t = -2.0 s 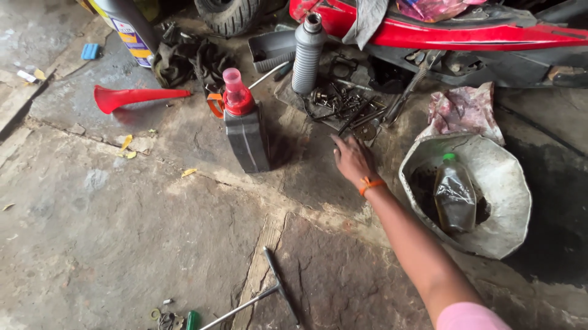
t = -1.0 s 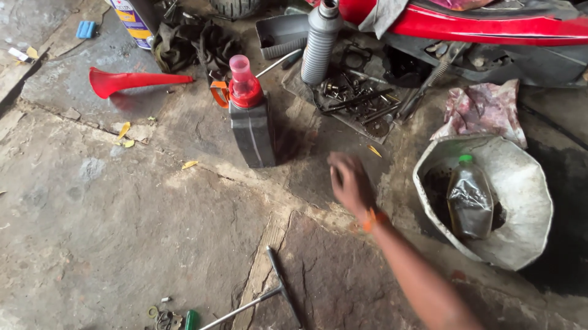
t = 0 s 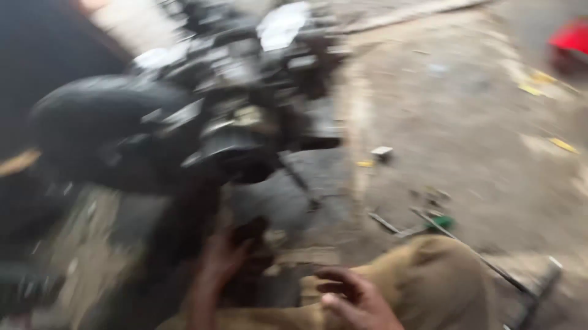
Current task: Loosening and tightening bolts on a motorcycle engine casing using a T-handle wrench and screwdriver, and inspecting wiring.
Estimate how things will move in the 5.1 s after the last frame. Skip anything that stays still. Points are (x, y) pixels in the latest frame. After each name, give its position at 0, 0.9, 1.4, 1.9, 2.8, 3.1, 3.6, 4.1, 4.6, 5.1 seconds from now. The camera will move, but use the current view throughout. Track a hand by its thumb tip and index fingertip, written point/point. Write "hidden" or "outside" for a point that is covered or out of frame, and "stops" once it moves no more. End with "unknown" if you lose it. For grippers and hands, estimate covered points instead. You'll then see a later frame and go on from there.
dark dirty rag: (250, 235) (221, 248) (243, 246) (229, 259) (265, 165) (226, 137) (241, 165) (250, 142) (266, 146) (290, 171)
scooter engine with rear wheel: (225, 105) (225, 105) (225, 105) (225, 105) (225, 105) (225, 105) (225, 105) (187, 129) (185, 132) (184, 126)
left hand: (249, 245)/(246, 237) (201, 255)/(243, 249) (239, 294)/(219, 245) (227, 249)/(225, 241) (260, 247)/(255, 241) (233, 249)/(228, 242) (194, 250)/(192, 246) (120, 131)/(107, 123) (128, 114)/(134, 116) (132, 116)/(134, 120)
right hand: (325, 292)/(321, 266) (225, 239)/(217, 223) (251, 216)/(236, 222) (207, 307)/(230, 251) (266, 135)/(277, 137) (201, 174)/(202, 146) (230, 173)/(234, 144) (233, 143)/(248, 134) (214, 148)/(225, 128) (293, 168)/(302, 171)

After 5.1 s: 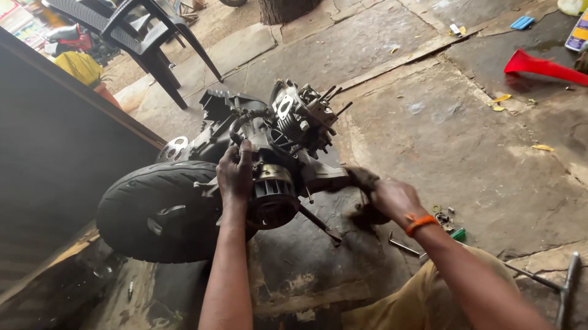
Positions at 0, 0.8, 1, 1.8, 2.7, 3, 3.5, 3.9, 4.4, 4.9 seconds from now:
dark dirty rag: (365, 194) (337, 162) (342, 168) (359, 197) (338, 190) (341, 164) (340, 165) (336, 164) (333, 166) (324, 166)
scooter engine with rear wheel: (253, 158) (253, 162) (252, 159) (245, 162) stops
left hand: (246, 142)/(239, 147) (245, 141)/(247, 150) (245, 142)/(246, 149) (240, 142)/(242, 158) (235, 144)/(240, 143) (234, 145)/(240, 149) (236, 143)/(241, 146) (234, 143)/(238, 150) (238, 145)/(243, 151) (239, 141)/(245, 147)
right hand: (369, 192)/(376, 195) (301, 183)/(303, 150) (298, 179)/(302, 151) (353, 172)/(347, 160) (326, 164)/(321, 172) (337, 140)/(343, 145) (298, 186)/(297, 170) (296, 184)/(303, 173) (304, 188)/(303, 182) (288, 191)/(282, 163)

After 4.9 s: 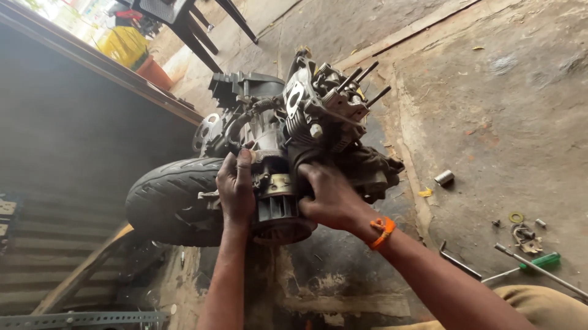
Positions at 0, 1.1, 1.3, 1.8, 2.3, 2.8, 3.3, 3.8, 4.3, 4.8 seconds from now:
dark dirty rag: (358, 167) (353, 167) (347, 169) (350, 163) (350, 165) (345, 171) (352, 161) stops
left hand: (243, 151)/(255, 153) (244, 151)/(251, 162) (244, 151)/(251, 160) (244, 151)/(249, 160) (242, 151)/(248, 159) (242, 152)/(248, 161) (243, 152)/(251, 158) (244, 150)/(248, 166) stops
right hand: (313, 201)/(305, 164) (301, 179)/(298, 150) (288, 172)/(283, 153) (296, 174)/(288, 150) (295, 187)/(296, 165) (300, 180)/(297, 168) (283, 159)/(281, 150) (295, 164)/(293, 158) (299, 167)/(295, 159) (319, 186)/(323, 167)

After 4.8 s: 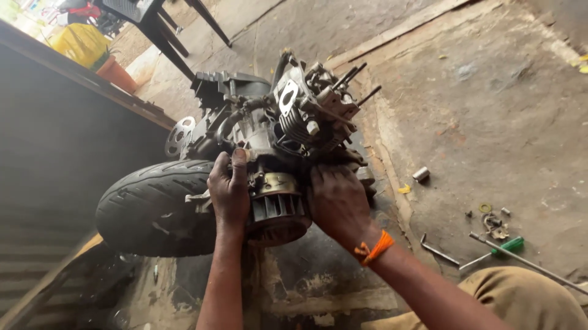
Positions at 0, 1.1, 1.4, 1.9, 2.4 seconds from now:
dark dirty rag: (344, 165) (331, 165) (346, 164) (350, 168) (325, 175)
left hand: (239, 151)/(240, 165) (238, 155)/(239, 173) (236, 156)/(236, 163) (234, 159)/(238, 172) (233, 158)/(226, 159)
right hand: (310, 187)/(314, 168) (318, 191)/(319, 161) (310, 180)/(314, 154) (315, 180)/(316, 164) (336, 187)/(331, 169)

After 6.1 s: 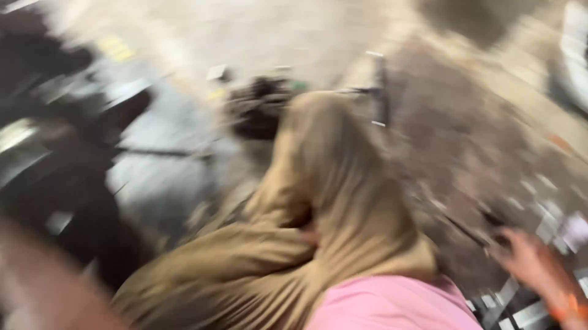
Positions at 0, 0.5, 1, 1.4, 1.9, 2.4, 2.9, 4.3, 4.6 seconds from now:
dark dirty rag: (257, 106) (257, 106) (257, 106) (257, 106) (257, 106) (257, 106) (257, 106) (226, 123) (260, 132)
scooter engine with rear wheel: (37, 138) outside outside outside outside outside outside outside outside
thin silver screwdriver: (487, 234) (402, 176) (233, 63) (106, 71) (120, 101) (130, 98) (145, 102) hidden hidden
left hand: (28, 72)/(44, 78) outside outside outside outside outside outside outside outside

